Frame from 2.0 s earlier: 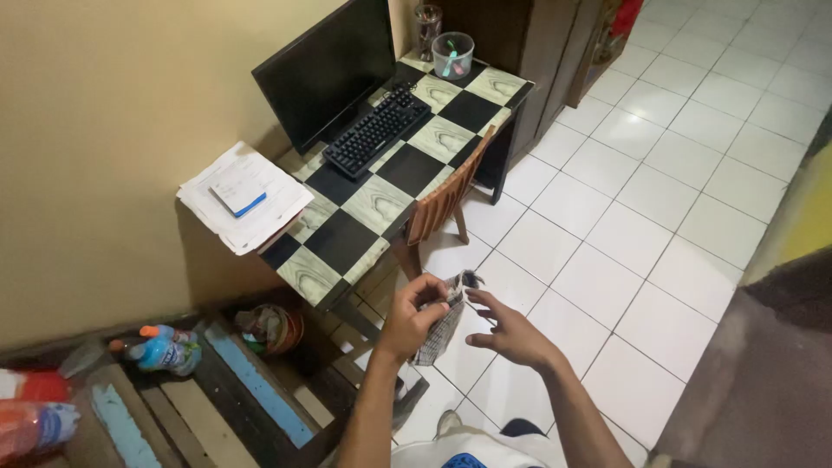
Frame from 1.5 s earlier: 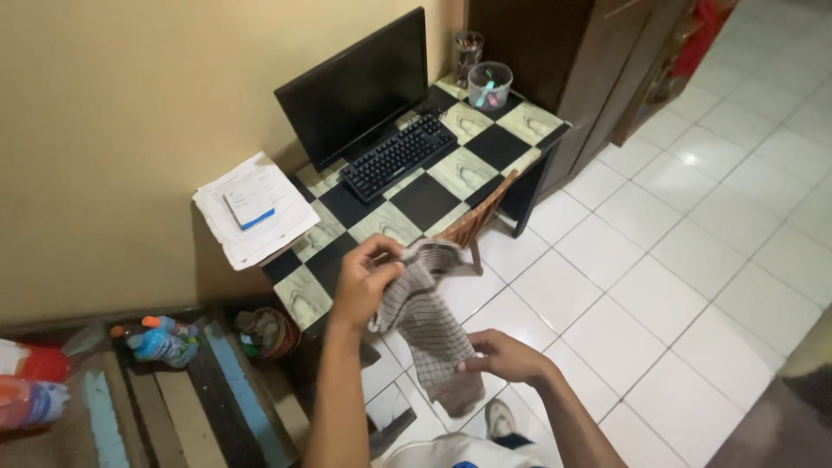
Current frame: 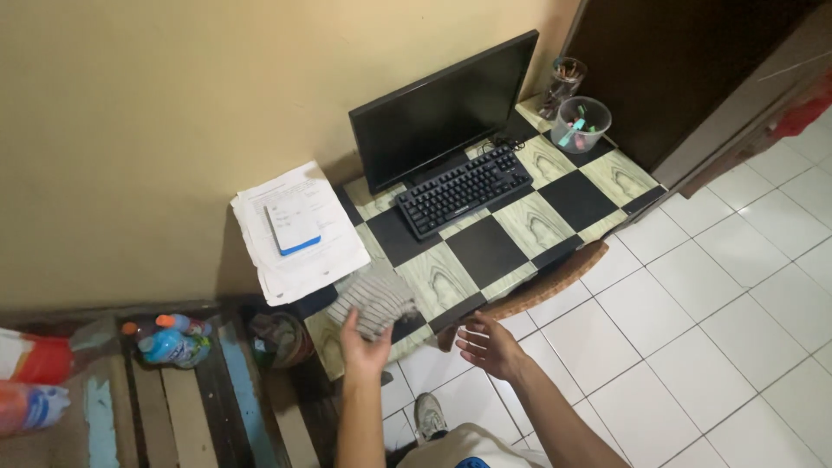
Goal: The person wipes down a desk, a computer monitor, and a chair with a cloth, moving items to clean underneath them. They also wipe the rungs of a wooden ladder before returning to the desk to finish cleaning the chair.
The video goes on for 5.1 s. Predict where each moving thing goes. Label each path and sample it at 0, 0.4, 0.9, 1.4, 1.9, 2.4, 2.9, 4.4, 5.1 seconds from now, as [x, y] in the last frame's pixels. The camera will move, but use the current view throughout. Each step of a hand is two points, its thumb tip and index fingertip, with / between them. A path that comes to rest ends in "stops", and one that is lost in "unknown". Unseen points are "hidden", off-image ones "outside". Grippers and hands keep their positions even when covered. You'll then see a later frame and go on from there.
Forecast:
gray checkered cloth: [373, 299] [391, 295] [415, 283] [440, 272] [423, 306] [407, 295] [406, 281] [404, 274] [407, 288]
brown plastic chair: [539, 287] [533, 292] [551, 302] [584, 303] [581, 277] stops
left hand: [352, 309]/[363, 299] [372, 295]/[384, 291] [400, 276]/[413, 274] [414, 261]/[424, 257] [369, 330]/[366, 330] [335, 343]/[309, 343] [309, 329]/[283, 333] [312, 327]/[289, 331] [314, 330]/[293, 334]
right hand: [478, 313]/[465, 326] [474, 311]/[461, 330] [527, 329]/[515, 351] [563, 341]/[551, 359] [453, 328]/[454, 326] [389, 323]/[365, 311] [375, 306]/[359, 296] [376, 286]/[367, 271] [386, 312]/[378, 283]

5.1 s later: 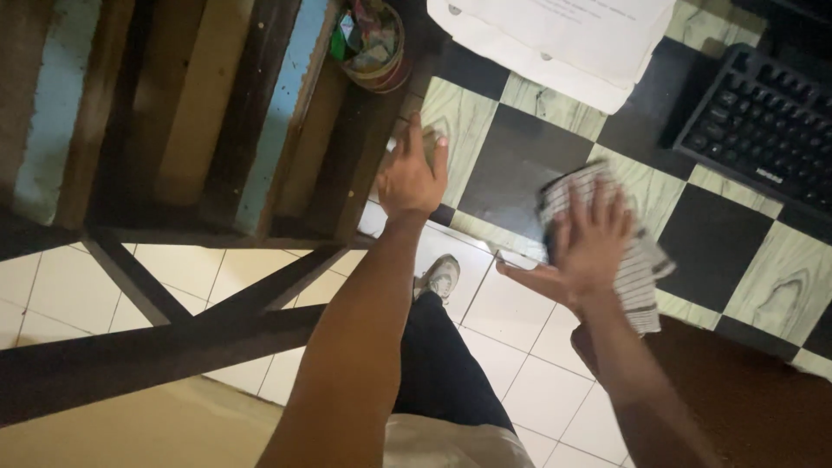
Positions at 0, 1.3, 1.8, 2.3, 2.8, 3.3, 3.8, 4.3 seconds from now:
gray checkered cloth: [607, 243] [534, 212] [507, 161] [577, 197] [578, 209] [590, 200] [651, 45] [669, 21]
left hand: [442, 141]/[412, 111] [445, 154]/[411, 121] [445, 152]/[401, 115] [445, 154]/[404, 115] [447, 161]/[436, 120] [510, 147]/[523, 107] [528, 145]/[530, 112] [517, 152]/[513, 123]
right hand: [543, 231]/[578, 181] [454, 208]/[450, 172] [431, 142]/[431, 102] [521, 175]/[526, 141] [534, 183]/[555, 152] [559, 161]/[577, 128] outside outside

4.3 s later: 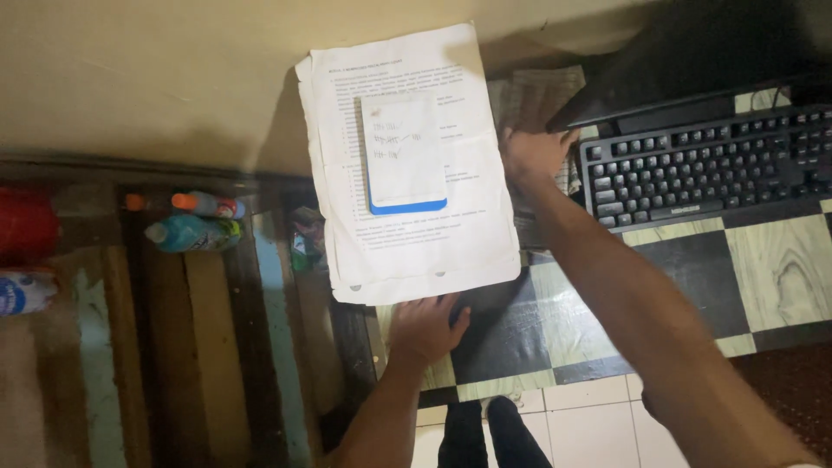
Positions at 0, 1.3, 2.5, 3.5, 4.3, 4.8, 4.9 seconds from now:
gray checkered cloth: [543, 143] [571, 326] [706, 343] [597, 341] [408, 329] [485, 327] [528, 329]
left hand: [466, 311]/[454, 285] [471, 305]/[463, 270] [470, 298]/[464, 260] [457, 298]/[459, 264] [299, 322]/[290, 311] [301, 314]/[293, 304] [302, 312]/[290, 301]
right hand: [500, 126]/[518, 127] [520, 305]/[538, 266] [693, 303]/[724, 284] [571, 294]/[610, 268] [368, 317]/[373, 277] [449, 331]/[460, 296] [494, 323]/[515, 291]

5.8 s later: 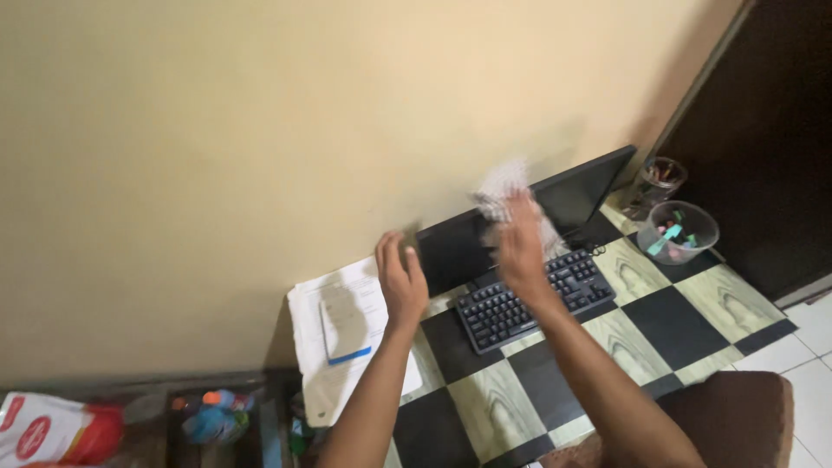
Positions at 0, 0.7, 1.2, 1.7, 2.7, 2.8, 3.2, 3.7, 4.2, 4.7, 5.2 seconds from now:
gray checkered cloth: [516, 212] [599, 170] [572, 245] [517, 233] [504, 251] [497, 234] [573, 191] [464, 273] [507, 254] [436, 263] [491, 256]
left hand: [406, 251]/[398, 236] [449, 197]/[440, 204] [455, 190]/[449, 205] [459, 189]/[452, 204] [454, 193]/[445, 212] [454, 194]/[445, 212] [451, 197]/[440, 214] stops
right hand: [504, 223]/[508, 194] [596, 154]/[605, 138] [559, 231]/[561, 222] [503, 230]/[508, 223] [504, 235]/[522, 232] [485, 236]/[509, 223] [585, 166]/[606, 158] [489, 240]/[496, 244] [557, 221]/[527, 214] [483, 228]/[441, 225] [519, 231]/[487, 228]

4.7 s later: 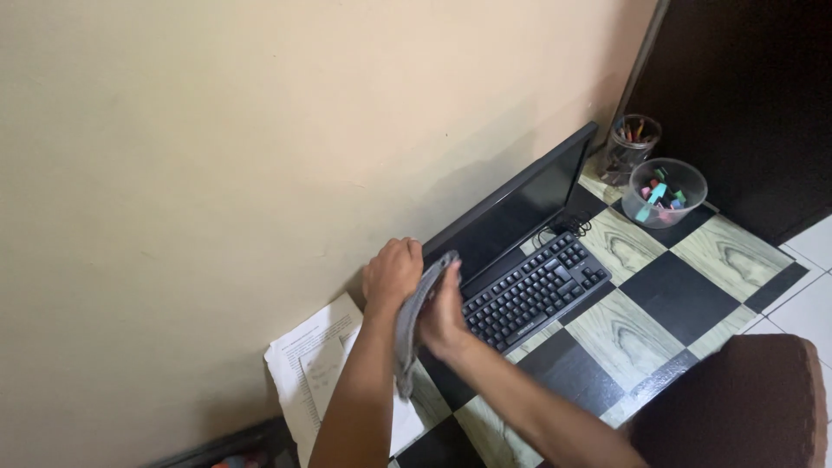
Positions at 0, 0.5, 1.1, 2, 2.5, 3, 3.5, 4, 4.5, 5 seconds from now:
gray checkered cloth: [416, 312] [477, 277] [530, 246] [511, 270] [503, 274] [507, 276] [476, 262] [429, 300] [446, 314] [474, 283]
left hand: [410, 240]/[410, 248] [408, 244]/[407, 254] [409, 244]/[407, 259] [410, 247]/[407, 263] [408, 251]/[408, 265] [405, 253]/[404, 265] [401, 252]/[400, 266] [397, 253]/[397, 265] [395, 257]/[394, 270] [398, 259]/[396, 274]
right hand: [457, 262]/[413, 264] [501, 246]/[466, 245] [578, 198]/[544, 197] [564, 214]/[531, 225] [535, 219]/[516, 229] [536, 230]/[518, 237] [525, 221]/[504, 212] [487, 240]/[451, 234] [461, 276]/[438, 285] [502, 231]/[483, 231]

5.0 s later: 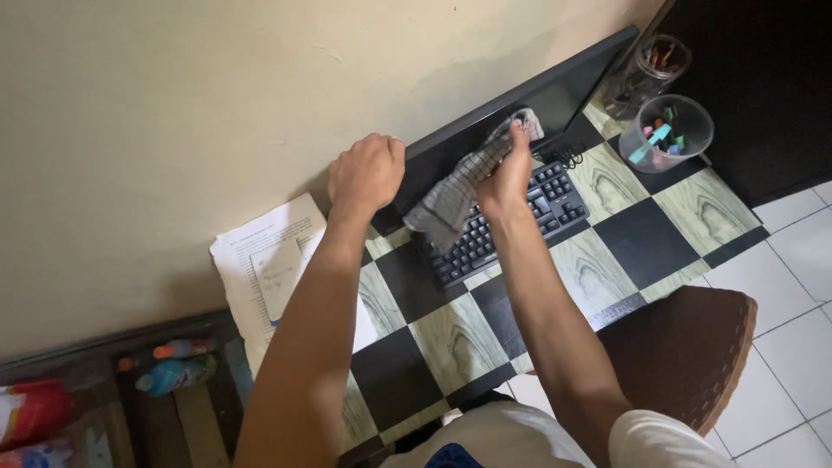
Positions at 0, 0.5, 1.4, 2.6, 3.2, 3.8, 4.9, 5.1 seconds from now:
gray checkered cloth: [471, 179] [437, 255] [496, 239] [606, 267] [519, 322] [579, 308] [559, 302] [586, 292]
left hand: [392, 138]/[386, 155] [389, 141]/[385, 159] [394, 137]/[389, 158] [409, 132]/[403, 143] [403, 138]/[402, 131] [409, 320]/[409, 310] [419, 346]/[416, 334] [466, 338]/[464, 320]
right hand: [516, 124]/[493, 120] [477, 219]/[469, 214] [464, 264]/[459, 229] [562, 288]/[572, 250] [492, 374]/[478, 335] [634, 281]/[609, 263] [498, 330]/[504, 291] [526, 310]/[537, 285]

